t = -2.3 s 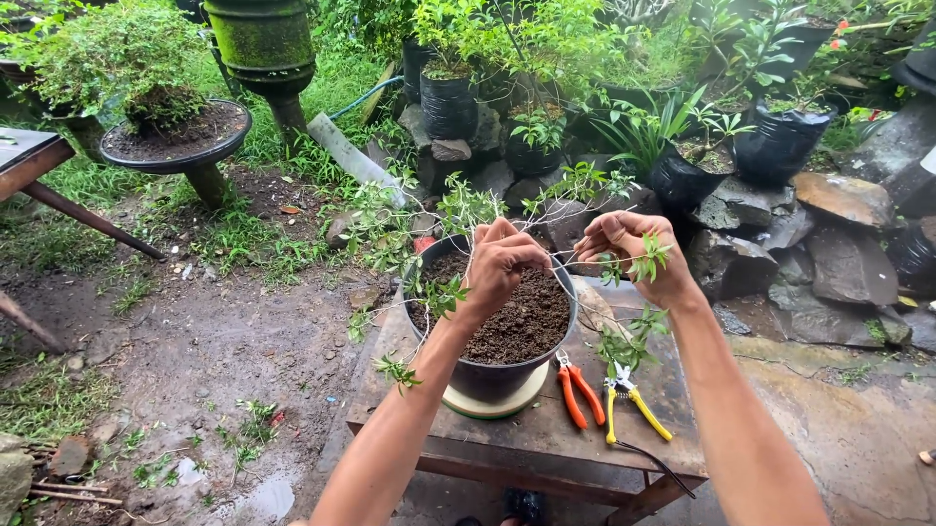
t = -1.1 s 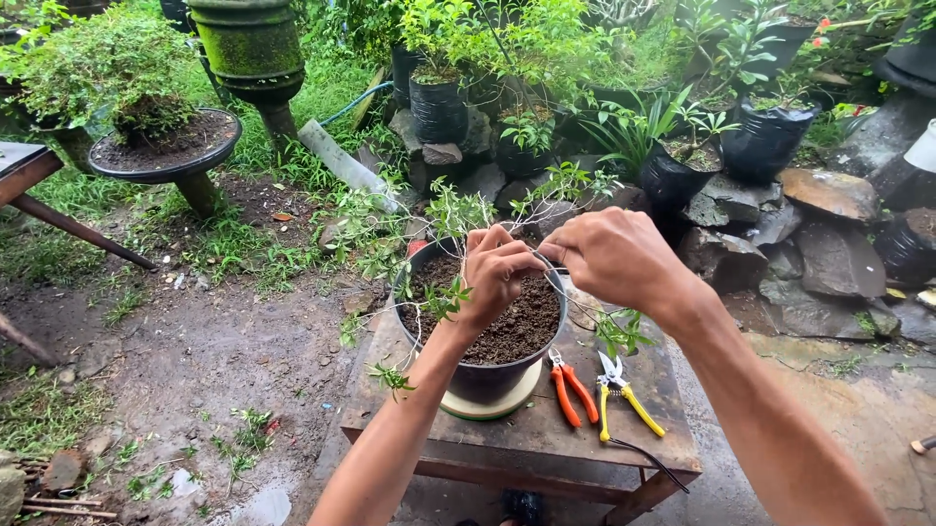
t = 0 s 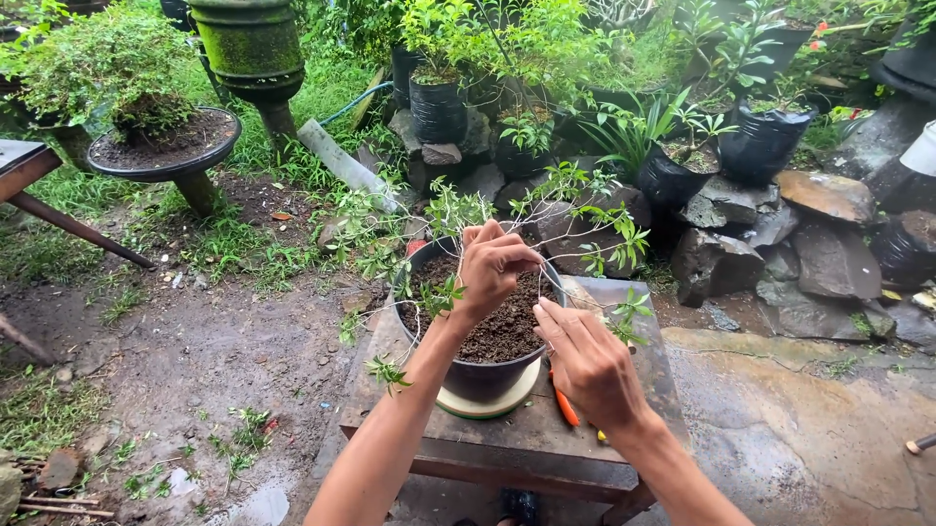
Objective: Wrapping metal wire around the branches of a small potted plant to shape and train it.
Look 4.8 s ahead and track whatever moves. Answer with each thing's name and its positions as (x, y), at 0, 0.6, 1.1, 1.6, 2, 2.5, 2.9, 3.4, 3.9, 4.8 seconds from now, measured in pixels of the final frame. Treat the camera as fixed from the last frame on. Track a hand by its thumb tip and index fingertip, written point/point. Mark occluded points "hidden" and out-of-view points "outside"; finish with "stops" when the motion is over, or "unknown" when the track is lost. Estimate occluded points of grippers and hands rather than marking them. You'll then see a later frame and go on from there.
right hand: (546, 329)/(532, 311) (539, 331)/(543, 305) (535, 327)/(538, 305) (532, 327)/(535, 306) (539, 328)/(540, 305) (529, 324)/(528, 305) (534, 322)/(531, 305) (529, 317)/(525, 304) (546, 304)/(538, 297) (571, 290)/(563, 292)

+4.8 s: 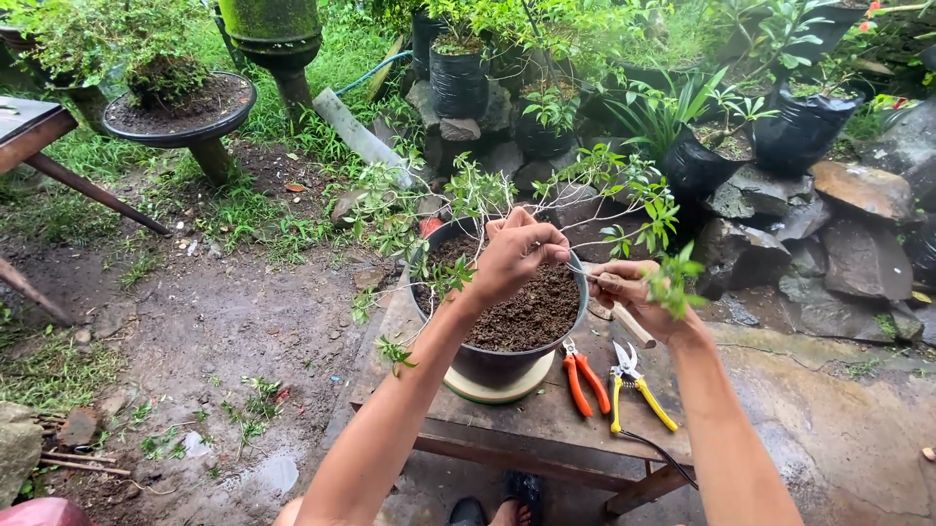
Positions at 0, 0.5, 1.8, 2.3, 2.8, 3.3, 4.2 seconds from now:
right hand: (596, 280)/(587, 281) (603, 271)/(600, 275) (577, 293)/(588, 277) (545, 321)/(558, 295) (569, 299)/(567, 289) (602, 291)/(564, 275) (554, 296)/(560, 269)

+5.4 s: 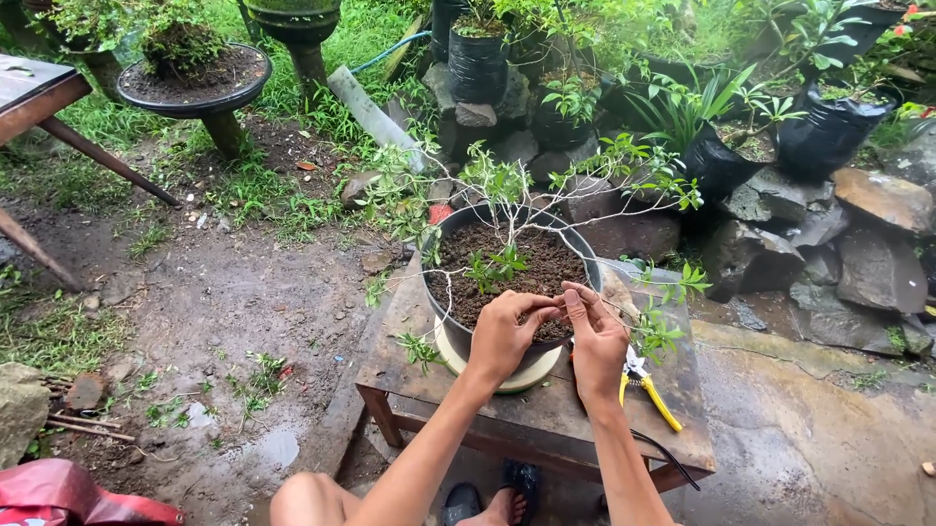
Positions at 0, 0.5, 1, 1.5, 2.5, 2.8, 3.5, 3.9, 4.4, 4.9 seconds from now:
thin metal training wire: (566, 297) (568, 299) (568, 301) (594, 278) (607, 277) (613, 281) (614, 276) (619, 270) (618, 274) (612, 278)
left hand: (555, 310)/(559, 304) (553, 314)/(558, 305) (555, 319)/(559, 310) (597, 269)/(604, 245) (599, 260)/(590, 257) (606, 269)/(599, 262) stops
right hand: (573, 293)/(565, 286) (587, 295)/(577, 280) (581, 296)/(577, 283) (578, 301)/(589, 278) (624, 287)/(616, 287) (634, 289)/(633, 279) (680, 285)/(661, 281) (674, 257)/(725, 281) (651, 300)/(665, 296) (622, 309)/(650, 300)

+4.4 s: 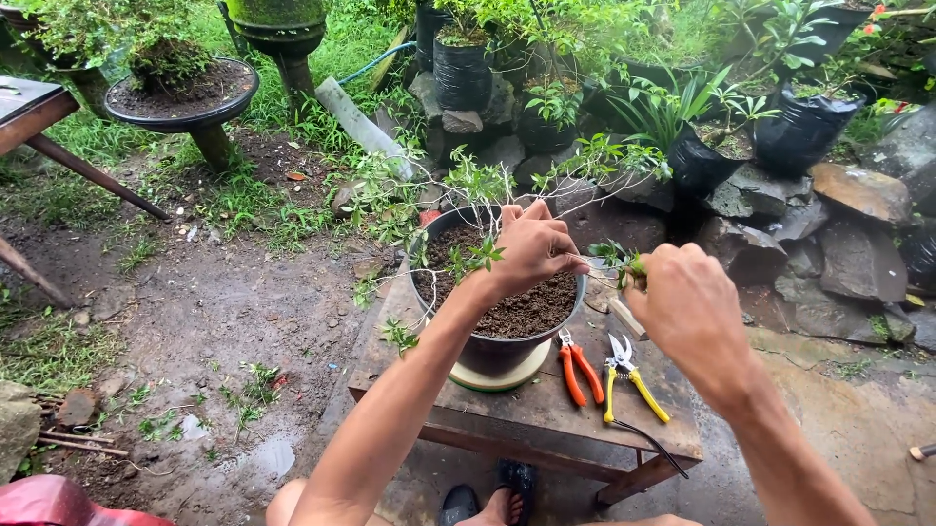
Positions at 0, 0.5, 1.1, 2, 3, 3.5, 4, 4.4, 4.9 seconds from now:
thin metal training wire: (597, 270) (591, 275) (587, 275) (576, 282) (593, 271) (585, 283) stops
right hand: (628, 293)/(641, 289) (598, 302)/(625, 292) (583, 307)/(585, 294) (534, 294)/(540, 305) (621, 284)/(634, 298) (573, 306)/(573, 316) (580, 316)/(579, 296) (572, 305)/(574, 288) (581, 297)/(588, 274)

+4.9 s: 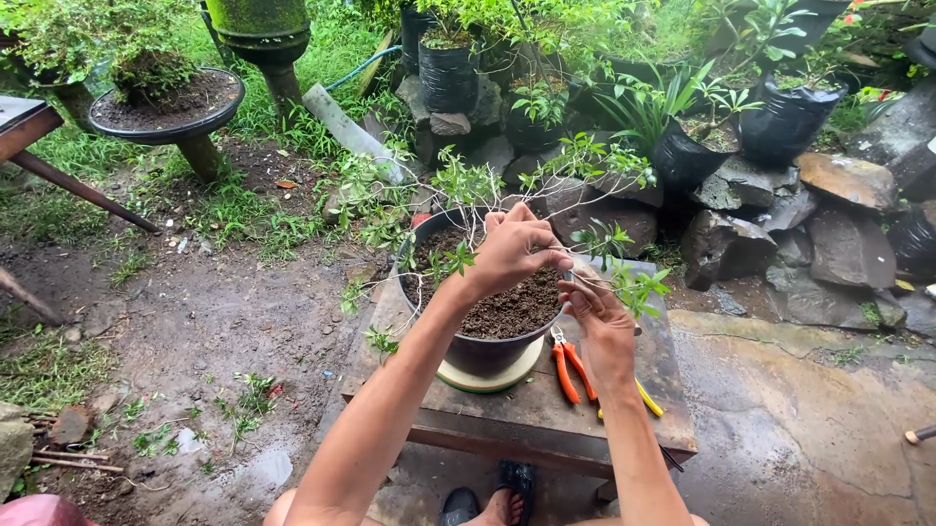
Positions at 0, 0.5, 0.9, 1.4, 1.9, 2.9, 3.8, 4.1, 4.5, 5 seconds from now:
thin metal training wire: (573, 278) (574, 278) (577, 281) (582, 284) (591, 276) (586, 279) stops
left hand: (571, 263)/(561, 261) (571, 261)/(561, 226) (569, 265)/(565, 275) (569, 267)/(560, 282) (571, 265)/(570, 279) (559, 262)/(570, 271) (569, 271)/(575, 281) stops
right hand: (570, 294)/(576, 271) (572, 301)/(574, 279) (573, 301)/(575, 278) (604, 284)/(592, 266) (602, 284)/(594, 273) (586, 328)/(592, 280) (596, 303)/(662, 287) (604, 279)/(652, 263) (637, 280)/(638, 259) (601, 288)/(595, 292)

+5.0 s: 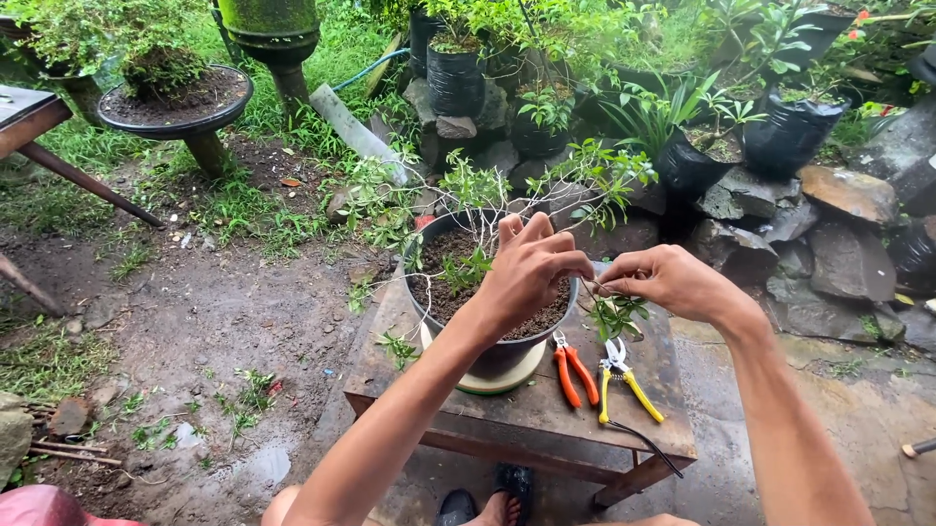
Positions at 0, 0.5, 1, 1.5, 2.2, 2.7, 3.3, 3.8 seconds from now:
left hand: (583, 270)/(579, 277) (600, 280)/(583, 279) (601, 274)/(582, 278) (602, 271)/(581, 274) (597, 276)/(582, 276) stops
right hand: (603, 290)/(597, 294) (608, 278)/(611, 285) (610, 282)/(623, 287) (607, 293)/(609, 302) (596, 303)/(592, 288) (590, 302)/(586, 283) (592, 302)/(592, 290) (594, 305)/(595, 294)

